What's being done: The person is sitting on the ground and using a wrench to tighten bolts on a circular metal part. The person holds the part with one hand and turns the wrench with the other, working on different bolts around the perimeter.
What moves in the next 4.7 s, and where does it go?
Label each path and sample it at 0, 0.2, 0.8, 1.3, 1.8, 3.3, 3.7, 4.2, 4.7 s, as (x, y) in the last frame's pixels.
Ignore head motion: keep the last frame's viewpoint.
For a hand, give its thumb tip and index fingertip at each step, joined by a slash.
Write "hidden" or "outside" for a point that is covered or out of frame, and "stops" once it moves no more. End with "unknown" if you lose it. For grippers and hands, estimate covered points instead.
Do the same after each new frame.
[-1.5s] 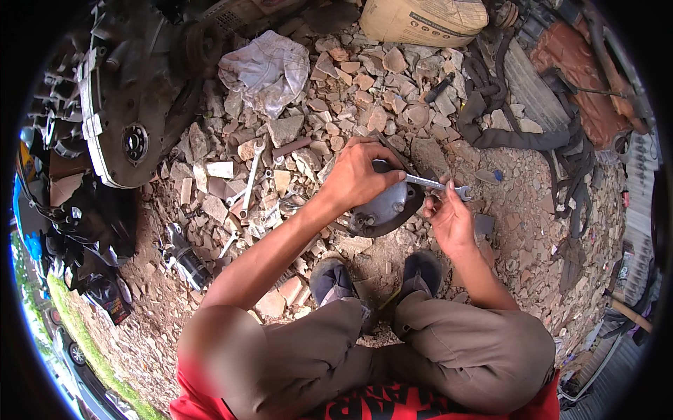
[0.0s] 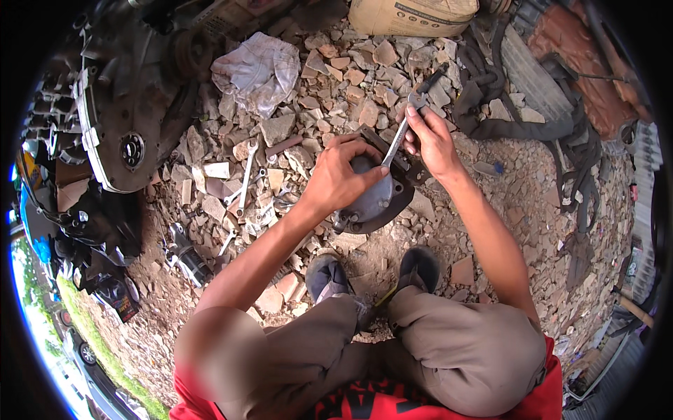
silver combination wrench: (401, 133) (395, 131) (424, 173) (412, 201) (378, 130) (382, 127) (417, 143) (420, 158) (390, 133)
right hand: (409, 109)/(399, 121) (404, 101)/(391, 115) (447, 170)/(436, 169) (422, 212)/(422, 207) (372, 93)/(370, 115) (377, 86)/(372, 107) (451, 117)/(429, 125) (448, 139)/(434, 145) (389, 89)/(380, 108)

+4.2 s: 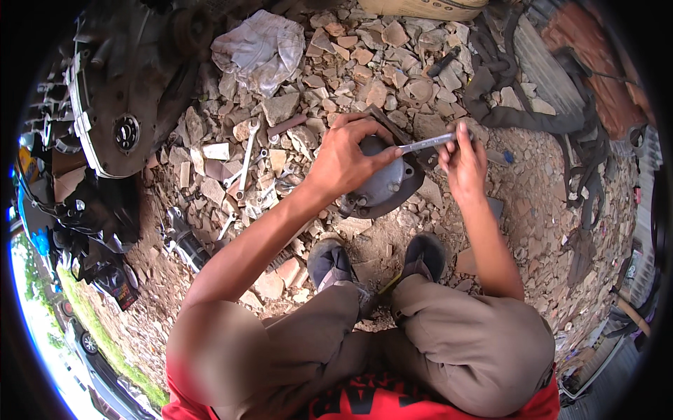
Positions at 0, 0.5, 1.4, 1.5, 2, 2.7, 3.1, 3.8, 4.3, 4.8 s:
silver combination wrench: (433, 142) (407, 113) (421, 119) (398, 107) (419, 117) (415, 113) (399, 108) (430, 177) (437, 169) (390, 113)
right hand: (464, 125)/(448, 130) (409, 66)/(397, 86) (437, 81)/(425, 94) (387, 64)/(380, 78) (446, 76)/(425, 88) (432, 78)/(420, 96) (404, 62)/(386, 90) (454, 186)/(443, 179) (456, 175)/(457, 176) (370, 67)/(370, 89)

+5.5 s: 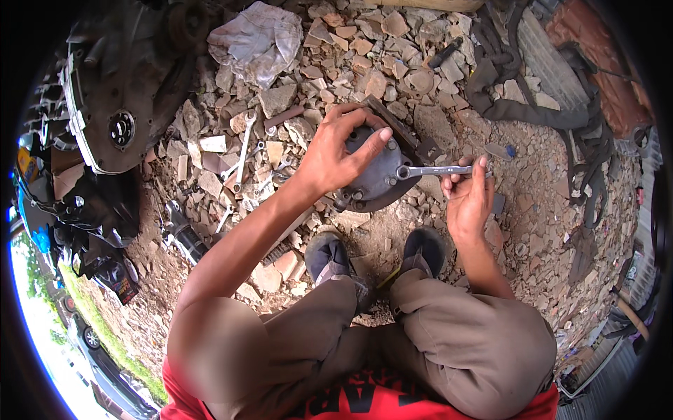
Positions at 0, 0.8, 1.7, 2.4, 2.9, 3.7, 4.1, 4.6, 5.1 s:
silver combination wrench: (442, 170) (430, 168) (377, 107) (429, 176) (436, 150) (389, 99) (434, 136) (435, 152) (385, 101)
left hand: (384, 141)/(379, 127) (394, 148)/(380, 130) (390, 160)/(385, 133) (393, 145)/(380, 133) (395, 144)/(382, 128) (387, 148)/(377, 133) (387, 143)/(379, 132) (394, 148)/(387, 137) (396, 153)/(385, 131)
right hand: (485, 159)/(461, 161) (459, 179)/(443, 172) (361, 68)/(366, 92) (457, 195)/(443, 187) (467, 149)/(461, 150) (387, 50)/(383, 72) (465, 123)/(457, 134) (466, 149)/(462, 152) (351, 81)/(369, 52)

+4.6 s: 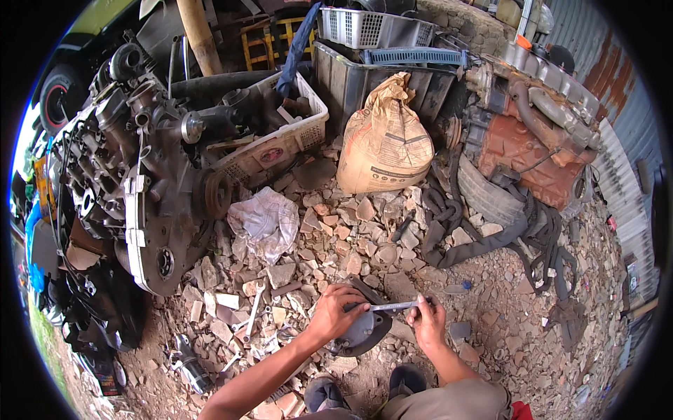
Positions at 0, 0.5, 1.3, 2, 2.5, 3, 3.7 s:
silver combination wrench: (399, 306) (359, 277) (329, 300) (391, 303) (390, 316) (407, 311) (402, 313)
left hand: (368, 308)/(363, 301) (369, 311)/(361, 298) (349, 323)/(354, 316) (363, 313)/(360, 303) (359, 317)/(354, 307) (366, 319)/(361, 303) (372, 308)/(365, 299)
right hand: (421, 297)/(419, 300) (336, 265)/(346, 243) (340, 309)/(335, 293) (391, 299)/(390, 302) (390, 312)/(385, 307) (418, 309)/(409, 308) (410, 310)/(401, 309)

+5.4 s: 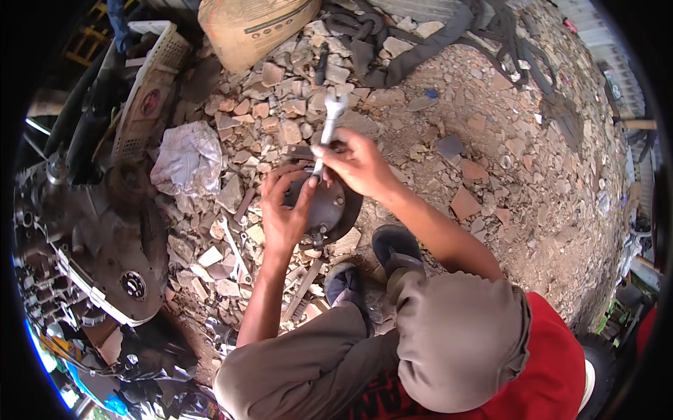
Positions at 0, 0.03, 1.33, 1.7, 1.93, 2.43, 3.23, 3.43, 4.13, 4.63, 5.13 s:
silver combination wrench: (327, 134) (335, 138) (311, 139) (304, 139) (329, 128) (352, 140) (327, 131) (293, 143) (346, 136) (316, 130) (282, 156)
left hand: (314, 184)/(305, 174) (314, 182)/(305, 173) (326, 176)/(311, 167) (326, 176)/(313, 166) (314, 170)/(308, 159) (322, 175)/(317, 167) (324, 176)/(312, 170) (327, 178)/(311, 172) (325, 185)/(317, 164) (320, 184)/(311, 163) (311, 188)/(306, 168)
right hand: (316, 155)/(317, 155) (321, 153)/(322, 153) (299, 136)/(310, 137) (295, 137)/(299, 133) (320, 125)/(325, 137) (349, 133)/(350, 143) (322, 129)/(324, 137) (287, 145)/(294, 145) (342, 128)/(342, 138) (309, 133)/(315, 143) (289, 168)/(296, 150)

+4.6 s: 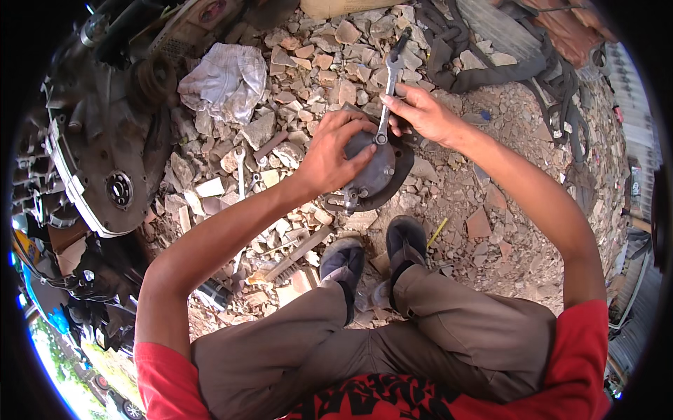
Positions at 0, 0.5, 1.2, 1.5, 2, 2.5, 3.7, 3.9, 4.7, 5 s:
silver combination wrench: (388, 99) (348, 108) (393, 102) (359, 103) (366, 129) (395, 108) (420, 114) (409, 109) (373, 97) (366, 99)
left hand: (370, 152)/(369, 128) (359, 152)/(362, 131) (363, 142)/(363, 118) (341, 126)/(335, 125) (336, 129)/(333, 136) (336, 129)/(332, 132) (332, 129)/(329, 133) (333, 128)/(331, 132) (333, 130)/(330, 131) (363, 158)/(339, 132)
right hand: (381, 99)/(380, 111) (353, 122)/(362, 109) (388, 103)/(385, 112) (360, 114)/(356, 110) (376, 147)/(380, 137) (390, 102)/(387, 113) (404, 126)/(402, 127) (400, 105)/(395, 112) (366, 113)/(371, 107) (364, 114)/(370, 105)

